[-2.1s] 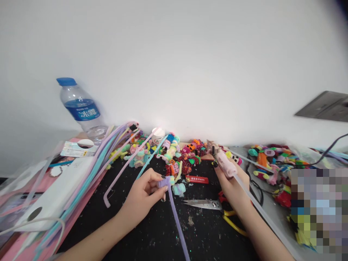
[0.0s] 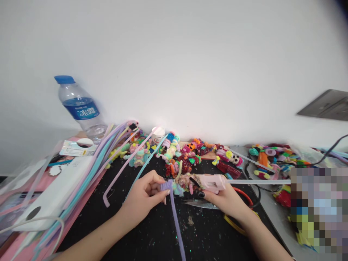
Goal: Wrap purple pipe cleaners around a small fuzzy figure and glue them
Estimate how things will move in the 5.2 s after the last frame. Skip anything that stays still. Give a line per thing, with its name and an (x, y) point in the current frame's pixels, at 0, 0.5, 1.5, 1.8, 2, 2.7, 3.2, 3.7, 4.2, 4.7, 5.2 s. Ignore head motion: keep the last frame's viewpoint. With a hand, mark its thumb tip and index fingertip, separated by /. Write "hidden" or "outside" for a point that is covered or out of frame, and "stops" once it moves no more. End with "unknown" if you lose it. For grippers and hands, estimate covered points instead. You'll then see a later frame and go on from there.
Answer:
pink hot glue gun: (208, 183) (213, 173) (215, 157) stops
fuzzy figure with purple pipe cleaner: (167, 186) (168, 188) (171, 191) (174, 195) (175, 197) (179, 205) (179, 204) (178, 198) (177, 199) (176, 201) (173, 203)
left hand: (169, 191)/(161, 188) (169, 192)/(163, 189) (174, 196)/(166, 193) (176, 200)/(169, 198) (177, 203)/(171, 201) (177, 209)/(170, 214) (175, 206)/(171, 211) (177, 205)/(178, 190) (177, 199)/(177, 203) (178, 206)/(174, 204) (177, 207)/(172, 205)
right hand: (199, 190)/(196, 190) (206, 178)/(202, 174) (177, 216)/(174, 203) (191, 198)/(188, 201) (190, 195)/(191, 202) (186, 191)/(189, 198) (183, 190)/(187, 196) (188, 193)/(187, 200) (187, 195)/(187, 203) (186, 196)/(186, 204) (184, 201)/(186, 211)

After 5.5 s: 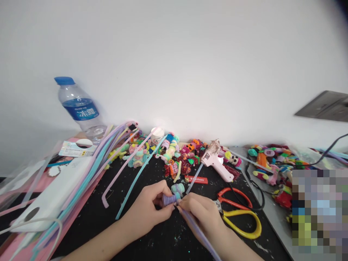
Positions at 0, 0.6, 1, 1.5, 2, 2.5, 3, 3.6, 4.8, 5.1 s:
pink hot glue gun: (214, 157) (212, 156) (216, 158) (205, 182) (203, 185) (204, 185) (204, 184) (211, 170) (209, 163) (209, 163)
fuzzy figure with purple pipe cleaner: (170, 199) (168, 191) (169, 192) (166, 184) (166, 182) (166, 182) (166, 182) (163, 181) (175, 198) (176, 201)
left hand: (173, 205)/(168, 205) (169, 194)/(165, 194) (169, 197)/(167, 196) (168, 188)/(169, 182) (166, 183)/(172, 170) (165, 183)/(172, 170) (165, 182)/(172, 170) (164, 179)/(169, 171) (175, 200)/(172, 202) (175, 200)/(174, 203)
right hand: (182, 208)/(179, 218) (211, 175)/(212, 158) (219, 169)/(221, 157) (201, 190)/(198, 181) (198, 194)/(196, 195) (197, 193)/(194, 191) (197, 191)/(191, 186) (208, 176)/(206, 173) (189, 204)/(194, 217) (189, 200)/(194, 214)

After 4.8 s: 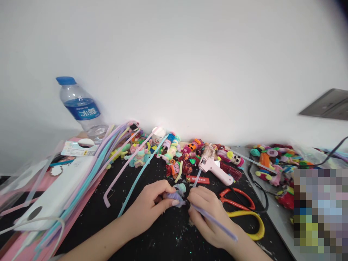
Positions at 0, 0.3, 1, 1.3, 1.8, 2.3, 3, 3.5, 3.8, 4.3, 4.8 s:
fuzzy figure with purple pipe cleaner: (176, 199) (178, 201) (181, 207) (183, 209) (183, 207) (179, 204) (177, 199) (176, 194) (176, 192) (176, 198) (176, 192)
left hand: (177, 200)/(174, 202) (176, 200)/(176, 203) (176, 209)/(179, 210) (176, 211)/(178, 216) (179, 222)/(176, 210) (179, 212)/(178, 198) (178, 197)/(177, 189) (174, 191)/(177, 184) (173, 191)/(176, 182) (173, 195)/(178, 188) (173, 192)/(178, 185)
right hand: (191, 204)/(195, 218) (191, 200)/(196, 215) (193, 197)/(198, 210) (190, 195)/(199, 208) (190, 194)/(195, 207) (186, 197)/(193, 212) (188, 196)/(189, 204) (185, 195)/(186, 204) (185, 194)/(186, 203) (184, 199)/(187, 202) (184, 197)/(188, 203)

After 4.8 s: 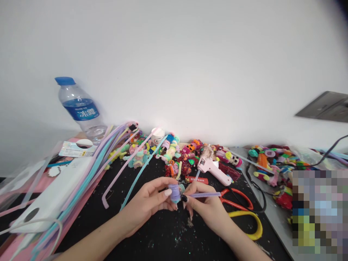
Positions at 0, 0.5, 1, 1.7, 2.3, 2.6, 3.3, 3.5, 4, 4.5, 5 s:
pink hot glue gun: (210, 164) (210, 164) (210, 164) (209, 163) (211, 172) (207, 185) (204, 188) (205, 188) (205, 187) (209, 164) (209, 163)
fuzzy figure with purple pipe cleaner: (175, 193) (173, 193) (172, 193) (164, 178) (162, 174) (161, 174) (163, 176) (162, 176) (162, 176) (162, 177) (170, 185)
left hand: (172, 192)/(177, 186) (176, 204)/(177, 188) (175, 200)/(177, 191) (167, 181)/(167, 168) (164, 177)/(164, 165) (164, 178)/(164, 165) (164, 181)/(166, 167) (163, 181)/(166, 167) (162, 180)/(165, 167) (163, 180)/(165, 166) (174, 193)/(176, 177)
right hand: (183, 198)/(187, 204) (181, 197)/(187, 204) (183, 206)/(181, 215) (213, 173)/(216, 158) (206, 178)/(203, 171) (199, 190)/(198, 188) (195, 198)/(192, 199) (195, 195)/(191, 194) (197, 193)/(191, 191) (210, 173)/(210, 160) (179, 211)/(184, 195)

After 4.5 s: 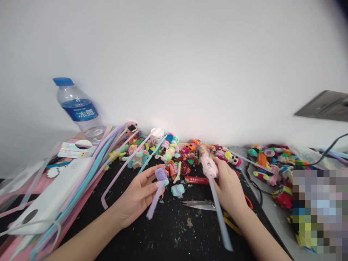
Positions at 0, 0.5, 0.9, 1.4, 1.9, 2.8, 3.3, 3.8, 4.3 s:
fuzzy figure with purple pipe cleaner: (162, 177) (169, 185) (174, 192) (171, 192) (174, 190) (179, 203) (180, 209) (177, 199) (177, 199)
left hand: (162, 181)/(164, 167) (173, 193)/(175, 177) (169, 189)/(176, 184) (170, 189)/(175, 187) (173, 192)/(171, 186) (174, 206)/(178, 206) (176, 219)/(178, 216) (175, 205)/(178, 195) (177, 206)/(176, 198)
right hand: (209, 172)/(209, 160) (178, 212)/(183, 195) (190, 208)/(182, 211) (190, 205)/(180, 207) (189, 200)/(182, 204) (191, 193)/(196, 207) (188, 195)/(197, 209) (187, 195)/(193, 210) (187, 195)/(194, 210)

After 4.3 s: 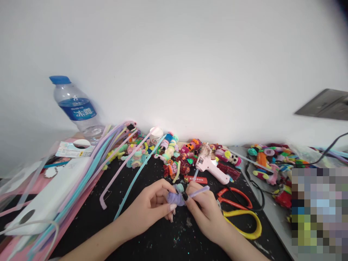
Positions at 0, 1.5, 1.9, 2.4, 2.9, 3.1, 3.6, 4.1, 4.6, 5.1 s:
fuzzy figure with purple pipe cleaner: (176, 199) (179, 204) (176, 206) (176, 208) (176, 209) (176, 211) (176, 213) (174, 214) (176, 206) (170, 197)
left hand: (176, 206)/(175, 198) (179, 205)/(176, 198) (178, 202)/(173, 205) (180, 205)/(171, 205) (177, 207)/(172, 205) (177, 207)/(170, 208) (176, 201)/(171, 209) (175, 197)/(170, 208) (173, 195)/(173, 202) (171, 194)/(173, 198)
right hand: (187, 194)/(194, 210) (184, 194)/(190, 211) (182, 196)/(185, 209) (181, 198)/(186, 212) (183, 198)/(186, 206) (183, 200)/(186, 208) (182, 200)/(189, 211) (181, 201)/(188, 211) (183, 198)/(184, 205) (180, 198)/(181, 204)

